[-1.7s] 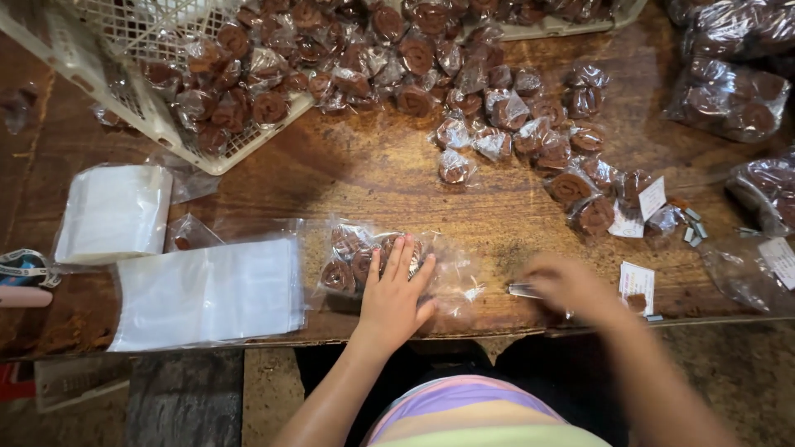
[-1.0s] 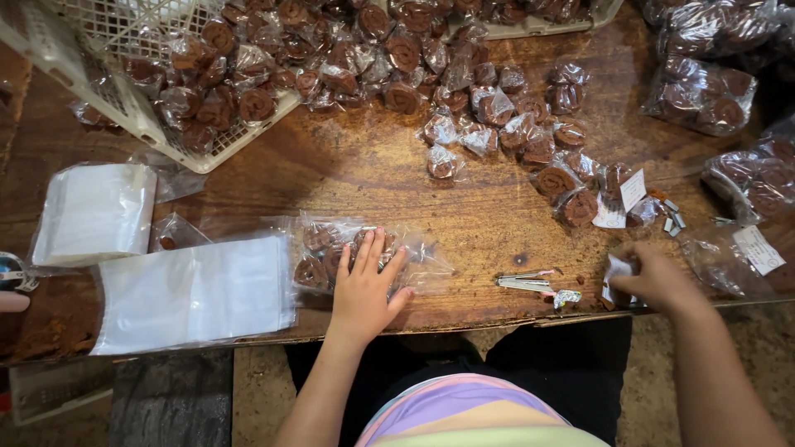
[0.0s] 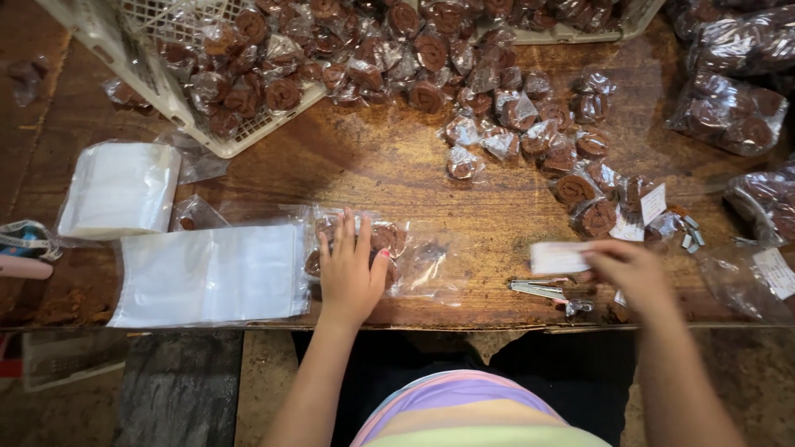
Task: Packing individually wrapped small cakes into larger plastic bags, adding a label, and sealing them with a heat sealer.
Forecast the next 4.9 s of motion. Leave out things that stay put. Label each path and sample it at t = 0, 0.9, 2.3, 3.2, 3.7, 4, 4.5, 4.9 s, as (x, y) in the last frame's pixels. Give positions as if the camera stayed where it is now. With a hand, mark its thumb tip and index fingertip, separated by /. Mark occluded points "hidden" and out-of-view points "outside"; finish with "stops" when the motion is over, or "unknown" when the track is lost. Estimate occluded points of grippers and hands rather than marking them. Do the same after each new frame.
clear bag filled with cakes: (366, 252) (368, 248) (447, 318) (457, 281) (458, 281) (470, 264) (483, 244) (463, 250)
white paper label: (559, 257) (408, 257) hidden (457, 264) (458, 265) (464, 252) (467, 244) (462, 243)
small pink metal stapler: (540, 288) (540, 288) (540, 288) (540, 288) (540, 288) (532, 287) (543, 271) (512, 264)
left hand: (386, 252)/(366, 218) (453, 272)/(452, 242) (412, 283)/(428, 270) (470, 293)/(453, 291) (459, 289)/(464, 293) (461, 295)/(472, 259) (473, 272)/(479, 258) (477, 292)/(468, 272)
right hand: (589, 260)/(585, 251) (444, 267)/(441, 254) (447, 312)/(440, 275) (478, 283)/(488, 254) (485, 273)/(482, 292) (520, 300)/(524, 271) (544, 252)/(527, 268) (510, 252)/(492, 270)

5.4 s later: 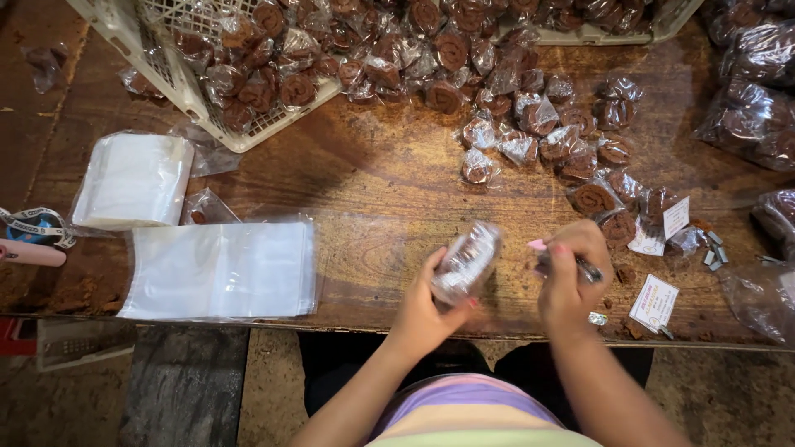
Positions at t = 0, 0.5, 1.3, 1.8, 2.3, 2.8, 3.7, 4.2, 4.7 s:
clear bag filled with cakes: (466, 264) (466, 286) hidden hidden hidden hidden hidden hidden hidden
small pink metal stapler: (562, 258) (554, 283) (545, 314) stops
white plastic crate: (602, 20) (602, 20) (602, 20) outside outside outside (615, 43) (642, 12) (571, 46)
clear plastic bag: (360, 258) (360, 258) (363, 252) (362, 256) (364, 253) (366, 258) (344, 264) stops
left hand: (478, 306)/(445, 252) (448, 287)/(454, 279) (379, 287)/(389, 291) (383, 297)/(388, 294) (385, 298)/(388, 297) (386, 298)/(387, 298) (430, 111)/(442, 124) (462, 97)/(471, 104) (392, 177)/(382, 164)
right hand: (548, 238)/(538, 253) (515, 295)/(508, 252) (606, 138)/(613, 138) outside unknown

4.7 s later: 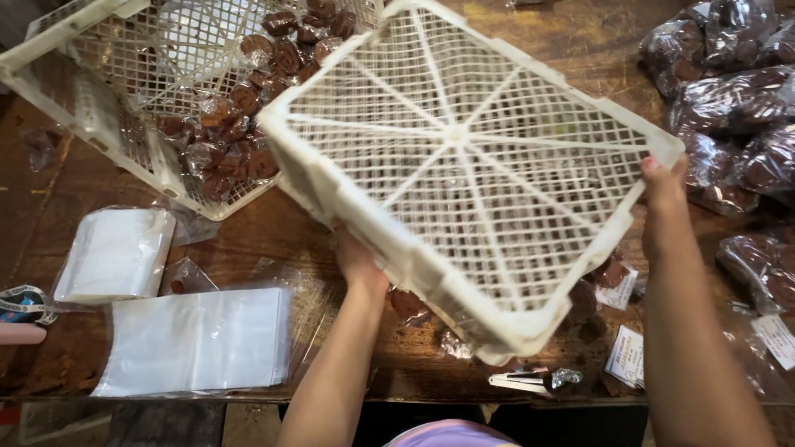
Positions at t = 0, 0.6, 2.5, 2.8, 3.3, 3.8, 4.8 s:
white plastic crate: (466, 174) (230, 211) hidden hidden hidden hidden hidden
clear plastic bag: (311, 317) (311, 317) (311, 317) (311, 317) (337, 330) (330, 333) (356, 334)
wrapped chocolate roll cakes: hidden hidden (403, 312) (403, 312) (403, 312) (392, 296) (450, 348)
left hand: (363, 241)/(354, 227) (267, 319)/(261, 308) outside (356, 374)/(344, 378) (360, 368)/(367, 362) (354, 364)/(360, 331) (395, 371)/(401, 332)
right hand: (645, 161)/(680, 151) (641, 237)/(645, 159) (575, 235)/(573, 225) (563, 232)/(584, 217) (417, 288)/(412, 280) (385, 313)/(382, 283) (442, 377)/(439, 334)

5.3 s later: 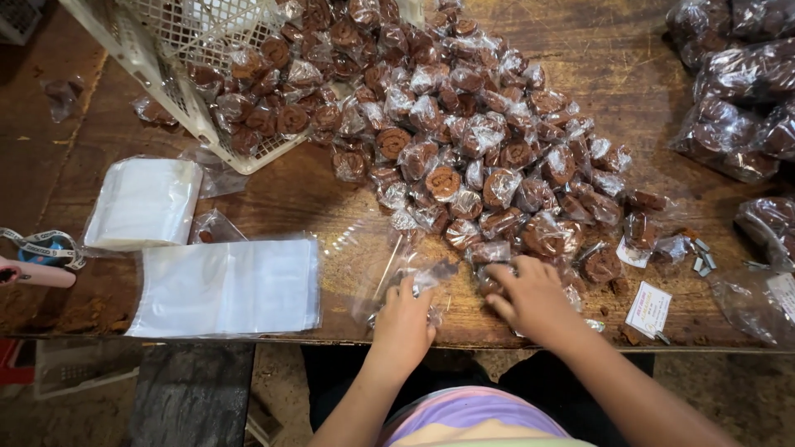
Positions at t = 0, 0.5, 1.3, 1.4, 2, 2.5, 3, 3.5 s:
clear plastic bag: (397, 281) (400, 282) (391, 290) (389, 291) (388, 293) (388, 296) (441, 300) (449, 310)
wrapped chocolate roll cakes: (494, 278) (449, 287) hidden hidden hidden hidden hidden hidden
wrapped chocolate roll cakes: hidden (499, 264) (492, 270) (491, 262) (489, 282) (446, 316) hidden hidden
left hand: (428, 327)/(430, 291) (438, 326)/(433, 276) (441, 315)/(446, 271) (436, 308)/(433, 278) (448, 333)/(451, 330) (423, 339)/(434, 303) (496, 401)/(528, 338) (440, 293)/(439, 257)
right hand: (488, 301)/(485, 274) (449, 279)/(445, 268) (490, 299)/(496, 272) (490, 288)/(493, 268) (481, 293)/(490, 271) (440, 308)/(441, 287) (431, 293)/(434, 274) (440, 312)/(448, 271)

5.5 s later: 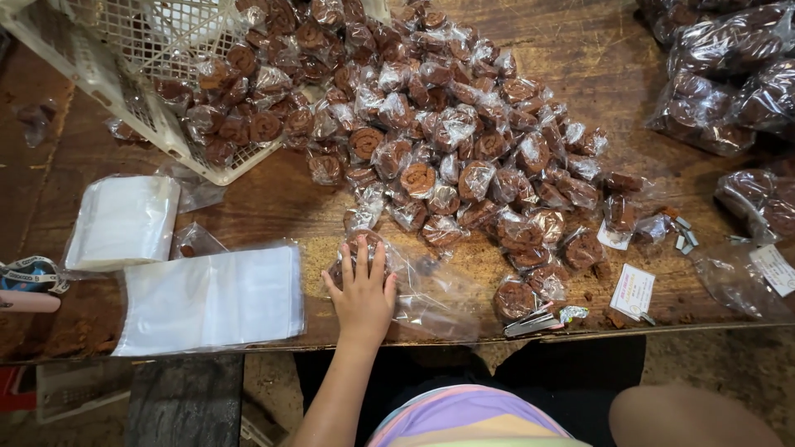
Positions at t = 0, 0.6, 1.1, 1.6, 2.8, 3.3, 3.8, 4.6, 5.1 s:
clear plastic bag: (404, 288) (406, 287) (405, 290) (383, 280) (366, 277) (362, 280) (378, 278) stops
wrapped chocolate roll cakes: (514, 298) (514, 298) (514, 298) (509, 304) (485, 311) (405, 289) (395, 279) hidden hidden
left hand: (392, 277)/(381, 245) (393, 276)/(381, 245) (392, 276)/(378, 244) (432, 302)/(413, 310) (424, 328)/(430, 278) (421, 327)/(431, 276) (364, 290)/(377, 252) (381, 283)/(345, 229) (382, 280)/(350, 231)

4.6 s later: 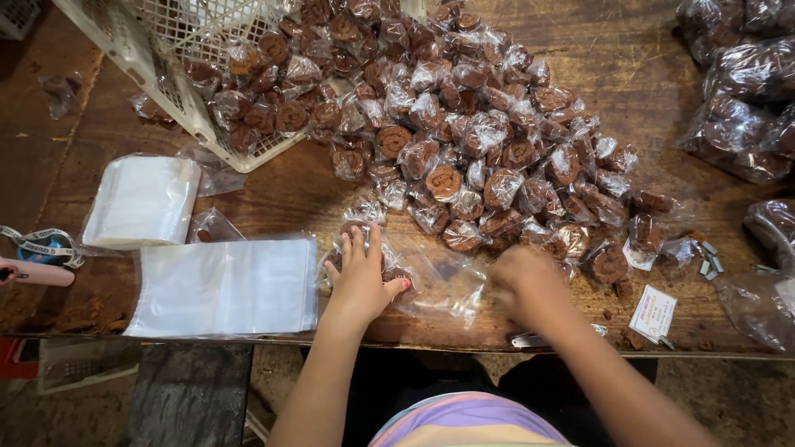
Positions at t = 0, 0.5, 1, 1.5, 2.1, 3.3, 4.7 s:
clear plastic bag: (404, 276) (400, 279) (402, 285) (394, 272) (390, 269) (397, 262) (396, 261)
wrapped chocolate roll cakes: (499, 225) (496, 224) (500, 261) (504, 322) (459, 278) hidden hidden
left hand: (406, 283)/(372, 225) (406, 280)/(377, 228) (407, 282)/(380, 235) (443, 296)/(449, 265) (445, 294)/(449, 242) (418, 303)/(417, 243) (369, 232)/(357, 193)
right hand: (498, 297)/(490, 282) (505, 229)/(504, 221) (501, 286)/(502, 244) (502, 313)/(471, 298) (441, 286)/(437, 250) (430, 287)/(425, 279) (625, 289)/(616, 276)

